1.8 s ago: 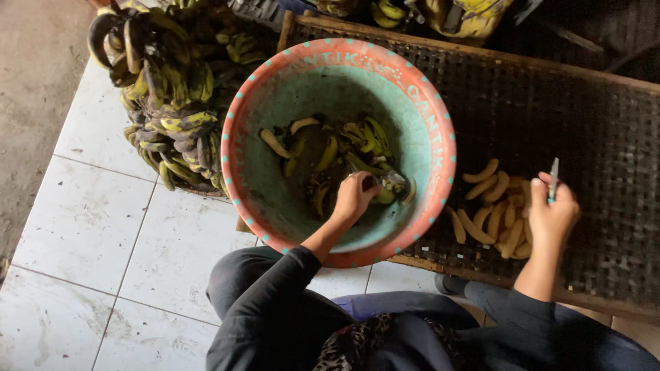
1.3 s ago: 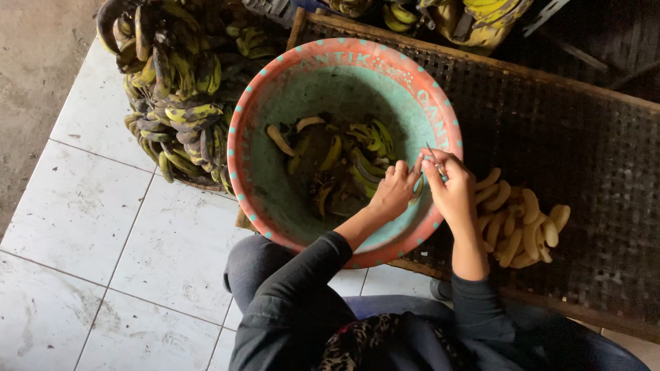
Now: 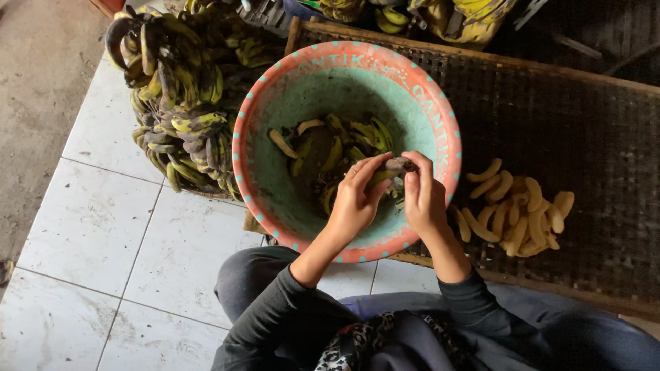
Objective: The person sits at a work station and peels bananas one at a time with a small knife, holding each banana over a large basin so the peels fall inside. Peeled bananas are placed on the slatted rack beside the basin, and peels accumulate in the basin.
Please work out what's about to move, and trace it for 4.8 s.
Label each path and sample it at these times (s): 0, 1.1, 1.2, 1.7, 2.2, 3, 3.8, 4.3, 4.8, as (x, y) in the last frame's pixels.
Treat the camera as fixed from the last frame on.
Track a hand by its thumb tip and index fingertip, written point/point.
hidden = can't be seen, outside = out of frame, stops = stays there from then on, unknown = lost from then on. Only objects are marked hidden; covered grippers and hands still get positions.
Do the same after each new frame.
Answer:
small knife with turquoise handle: (406, 168) (397, 133) (391, 137) (351, 160) (359, 157) (371, 152) (381, 165) (401, 168) (371, 156)
small banana: (390, 170) (299, 145) (311, 149) (323, 152) (342, 181) (345, 159) (353, 168) (354, 184) (348, 161)
left hand: (388, 184)/(389, 154) (297, 148)/(298, 134) (304, 147)/(312, 138) (320, 151)/(328, 145) (347, 194)/(350, 177) (348, 161)/(334, 139) (350, 161)/(355, 148) (355, 179)/(364, 157) (353, 167)/(346, 155)
right hand: (411, 171)/(409, 153) (399, 137)/(411, 116) (387, 149)/(393, 125) (354, 177)/(352, 157) (399, 127)/(397, 115) (362, 152)/(360, 158) (366, 151)/(364, 162) (389, 154)/(381, 160) (354, 157)/(356, 146)

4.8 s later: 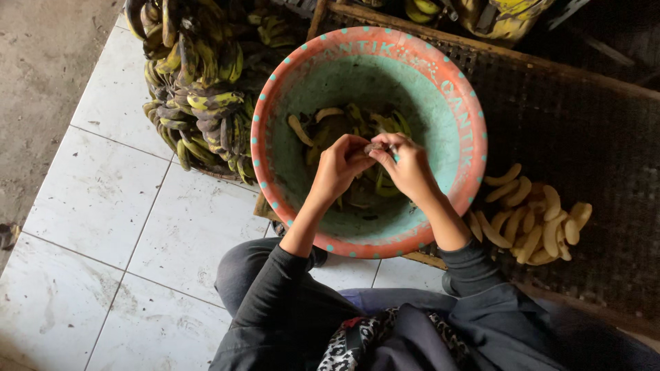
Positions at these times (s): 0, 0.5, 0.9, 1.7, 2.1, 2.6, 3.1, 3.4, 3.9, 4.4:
small knife with turquoise handle: (391, 149) (401, 164) (402, 146) (580, 238) (579, 235) (542, 203) (426, 176) (404, 165) (359, 136) (418, 147)
small banana: (367, 153) (367, 145) (384, 143) (574, 221) hidden hidden hidden hidden hidden hidden
small banana: hidden hidden hidden hidden hidden (390, 130) (411, 167) (391, 164) (359, 156) (288, 139)
left hand: (371, 159)/(365, 146) (363, 147)/(367, 140) (374, 143)/(378, 138) (376, 161)/(358, 146) (388, 147)/(382, 134) (400, 139)/(396, 120) (410, 180)/(415, 152) (396, 177)/(393, 148) (355, 163)/(358, 136) (303, 143)/(277, 127)
right hand: (373, 149)/(377, 138) (396, 139)/(386, 147) (387, 150)/(397, 144) (563, 218)/(574, 239) (568, 218)/(570, 223) (533, 179)/(540, 167) (420, 177)/(430, 153) (398, 163)/(408, 148) (366, 140)/(375, 141) (418, 114)/(409, 135)

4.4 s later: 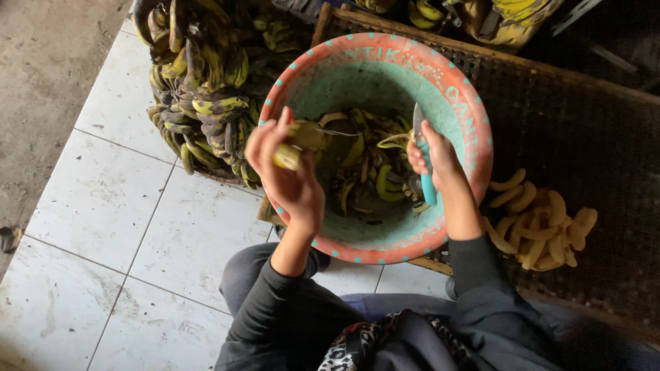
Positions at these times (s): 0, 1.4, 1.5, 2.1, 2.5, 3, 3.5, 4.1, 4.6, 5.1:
small knife with turquoise handle: (423, 153) (390, 142) (387, 148) (399, 170) (429, 147) (468, 188) (590, 230) (526, 178) (441, 173) (416, 175)
small banana: (295, 144) (339, 142) (341, 142) (368, 143) (359, 137) (444, 160) (567, 234) hidden hidden hidden
small banana: hidden hidden hidden hidden hidden hidden hidden (423, 158) (422, 167) (387, 165)
banana peel: hidden hidden hidden (380, 141) (409, 114) (366, 118) stops
left hand: (309, 148)/(284, 132) (325, 130)/(324, 111) (332, 131)/(331, 111) (366, 138)/(364, 114) (352, 136)/(354, 118) (389, 152)/(384, 138) (394, 177)/(393, 164) (413, 173)/(423, 146) (417, 182)/(425, 143) (397, 178)/(396, 152)
right hand: (423, 119)/(414, 140) (368, 145)/(369, 136) (365, 147)/(366, 144) (395, 141)/(391, 143) (425, 113)/(415, 120) (441, 166)/(443, 161) (561, 223)/(572, 227) (519, 181)/(541, 162) (437, 176)/(440, 149) (396, 157)/(402, 152)

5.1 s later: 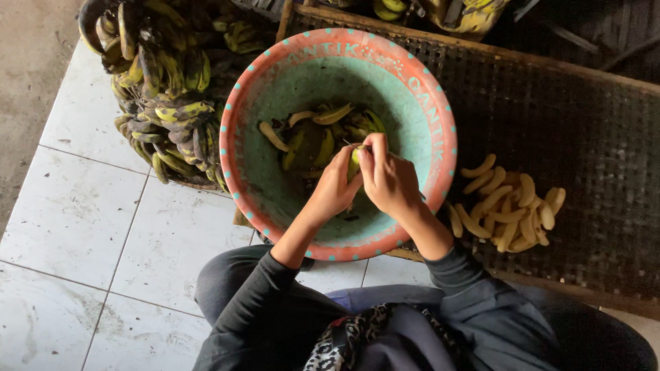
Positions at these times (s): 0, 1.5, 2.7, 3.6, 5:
small knife with turquoise handle: (384, 168) (384, 128) (359, 168) hidden hidden
small banana: (356, 160) (339, 139) (326, 147) (326, 154) (328, 128)
left hand: (367, 172)/(363, 146) (349, 156)/(330, 105) (297, 129)/(319, 124) (318, 134)/(323, 119) (321, 131)/(314, 103)
right hand: (362, 152)/(369, 147) (347, 122)/(346, 124) (357, 169)/(350, 142) (390, 99)/(384, 91) (353, 137)/(349, 130)

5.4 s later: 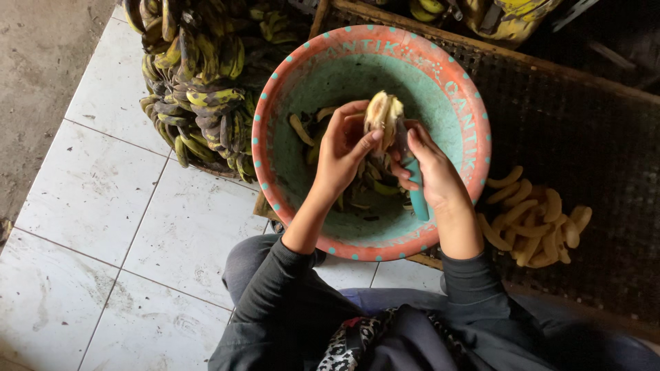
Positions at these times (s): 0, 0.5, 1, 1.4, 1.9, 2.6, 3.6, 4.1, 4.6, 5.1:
small knife with turquoise handle: (410, 168) (412, 176) (422, 181) (438, 153) (462, 176) (546, 223) (435, 166) (428, 169) (423, 166) (417, 163)
small banana: (379, 124) (380, 139) (362, 141) (358, 148) (434, 148) hidden hidden hidden hidden hidden
small banana: hidden hidden hidden hidden hidden hidden (408, 157) (399, 153) (393, 146) (384, 155)
banana peel: hidden hidden (397, 132) (417, 101) (375, 107) stops
left hand: (379, 134)/(369, 106) (376, 135)/(386, 125) (379, 141)/(370, 110) (368, 154)/(368, 122) (401, 146)/(396, 141) (397, 168)/(394, 156) (405, 166)/(408, 139) (393, 158)/(404, 140) (394, 158)/(387, 137) (384, 159)/(390, 132)
right hand: (413, 132)/(397, 130) (413, 137)/(399, 137) (429, 132)/(414, 134) (452, 95)/(432, 110) (434, 149)/(433, 151) (535, 201)/(537, 198) (426, 169)/(429, 140) (404, 159)/(411, 140) (413, 137)/(419, 132) (401, 150)/(413, 124)

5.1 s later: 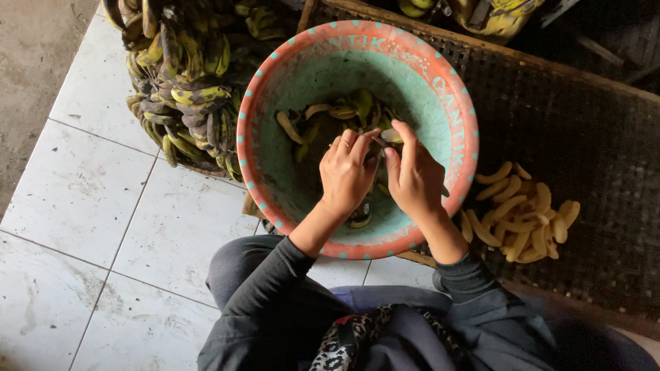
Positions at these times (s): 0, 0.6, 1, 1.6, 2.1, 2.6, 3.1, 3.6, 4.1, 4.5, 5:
small knife with turquoise handle: (404, 160) (407, 163) (416, 164) (389, 167) (390, 140) (391, 148) (393, 155) (390, 171) (393, 156) (398, 162) (406, 170)
small banana: (371, 153) (374, 148) (338, 140) (338, 136) (353, 132) (355, 139) (354, 131) (350, 136) (359, 142) (381, 168) (360, 143)
left hand: (372, 157)/(377, 129) (366, 158)/(377, 135) (351, 144)/(345, 120) (334, 130)/(341, 135) (355, 135)/(355, 129) (355, 144)/(360, 126) (354, 136)/(362, 124) (342, 132)/(355, 131) (357, 138)/(368, 140) (376, 165)/(391, 160) (347, 139)/(366, 129)
right hand: (388, 148)/(399, 121) (404, 128)/(399, 143) (414, 128)/(400, 147) (367, 166)/(365, 137) (390, 142)/(388, 129) (397, 141)/(400, 116) (372, 145)/(378, 139) (377, 166)/(381, 137) (383, 158)/(383, 143) (419, 101)/(416, 95) (377, 162)/(376, 138)

